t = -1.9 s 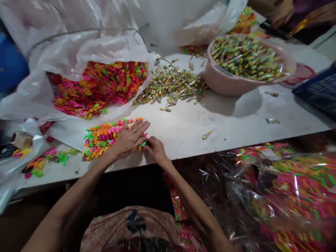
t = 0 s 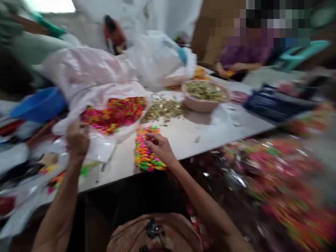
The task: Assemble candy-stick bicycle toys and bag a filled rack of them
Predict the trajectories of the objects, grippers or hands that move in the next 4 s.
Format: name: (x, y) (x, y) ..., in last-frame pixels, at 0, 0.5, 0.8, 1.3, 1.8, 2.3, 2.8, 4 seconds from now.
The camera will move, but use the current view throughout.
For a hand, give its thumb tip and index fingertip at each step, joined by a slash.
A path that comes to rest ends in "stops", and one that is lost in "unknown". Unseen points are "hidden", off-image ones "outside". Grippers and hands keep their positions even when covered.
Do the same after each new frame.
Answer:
rack of colorful bicycle toys: (149, 149) (145, 148) (145, 148) (145, 148) (145, 148) (145, 148) (145, 148) (147, 161)
clear plastic bag: hidden (99, 128) (114, 138) (117, 127) (85, 131) (114, 125) (145, 104) (136, 132)
right hand: (141, 141)/(139, 135) (102, 106)/(112, 116) (113, 105)/(121, 111) (127, 104)/(130, 109) (81, 131)/(93, 133) (122, 121)/(120, 118) (162, 100)/(165, 103) (160, 146)/(155, 147)

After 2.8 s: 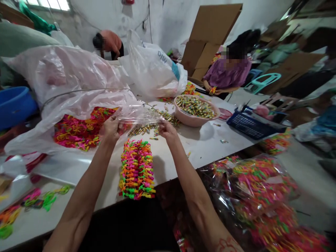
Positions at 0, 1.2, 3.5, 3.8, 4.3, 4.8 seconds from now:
rack of colorful bicycle toys: (136, 169) (138, 186) (135, 213) (133, 211) (135, 213) (128, 224)
clear plastic bag: (139, 119) (126, 147) (127, 170) (126, 178) (136, 199) (129, 211)
left hand: (124, 113)/(118, 115) (120, 160)/(120, 159) (112, 185)/(112, 183) (109, 200)/(113, 199) (106, 230)/(114, 228) outside
right hand: (158, 116)/(161, 119) (152, 164)/(147, 166) (150, 189)/(147, 187) (157, 201)/(152, 196) (160, 239)/(154, 235) outside

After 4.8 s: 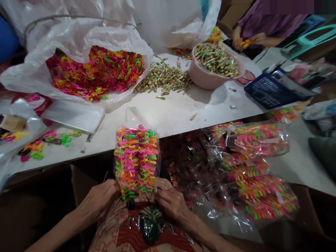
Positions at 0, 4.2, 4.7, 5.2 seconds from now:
rack of colorful bicycle toys: (136, 161) (148, 106) stops
clear plastic bag: (136, 154) (149, 112) stops
right hand: (158, 197)/(155, 201) (172, 115)/(171, 121) (175, 123)/(174, 126) (147, 148)/(145, 136)

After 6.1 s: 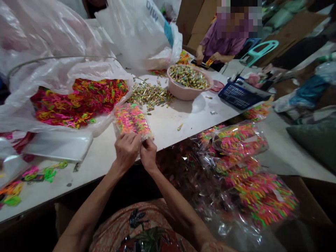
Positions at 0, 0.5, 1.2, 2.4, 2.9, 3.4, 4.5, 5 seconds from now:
rack of colorful bicycle toys: (132, 121) (134, 121) (135, 122) (192, 185) (179, 180) (169, 175) stops
clear plastic bag: (132, 125) (134, 125) (136, 126) (196, 197) (180, 186) (169, 178) stops
small white paper label: hidden hidden (134, 117) (192, 175) hidden hidden hidden hidden
pile of candy sticks: (150, 94) (150, 94) (150, 94) (150, 94) (150, 94) (150, 94) (148, 100) (148, 109)

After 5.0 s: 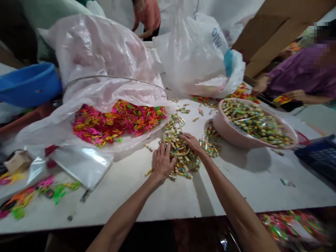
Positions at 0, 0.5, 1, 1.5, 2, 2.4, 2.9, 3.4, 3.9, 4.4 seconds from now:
orange bicycle toy with green and red wheels: hidden hidden (127, 164) (132, 191) (145, 211) (145, 214) (165, 205) (178, 198) stops
yellow bicycle toy with pink wheels: hidden hidden (120, 158) (120, 158) (120, 158) (120, 158) (120, 158) (122, 154) (134, 160) (142, 191)
candy stick: hidden hidden hidden (166, 185) (150, 202) (149, 207) (171, 199) (184, 194) stops
candy stick: hidden hidden hidden (158, 189) (158, 189) (158, 189) (158, 189) (153, 187) (148, 186) (150, 196)
left hand: (175, 158)/(170, 144) (114, 139)/(114, 133) (131, 164)/(133, 163) (134, 188)/(133, 184) (146, 209)/(145, 202) (147, 214)/(144, 208) (152, 204)/(150, 200) (122, 156)/(121, 156) (135, 162)/(133, 159) (145, 193)/(143, 187)
right hand: (180, 135)/(178, 135) (180, 175)/(182, 163) (172, 169)/(169, 163) (165, 189)/(161, 177) (150, 203)/(152, 199) (150, 207)/(151, 201) (171, 197)/(171, 194) (159, 183)/(154, 173) (149, 185)/(145, 183) (151, 189)/(151, 186)

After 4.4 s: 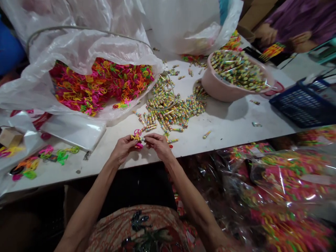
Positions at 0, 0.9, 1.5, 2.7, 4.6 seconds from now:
yellow bicycle toy with pink wheels: (138, 139) (152, 150) (166, 151) (168, 144) (168, 144)
candy stick: (144, 139) (164, 151) (176, 152) hidden hidden
left hand: (140, 140)/(138, 139) (157, 152)/(152, 149) (170, 154)/(165, 150) (138, 120)/(141, 115) (160, 141)/(160, 142)
right hand: (145, 138)/(145, 137) (160, 147)/(161, 150) (173, 148)/(172, 150) (207, 133)/(203, 133) (147, 147)/(146, 146)

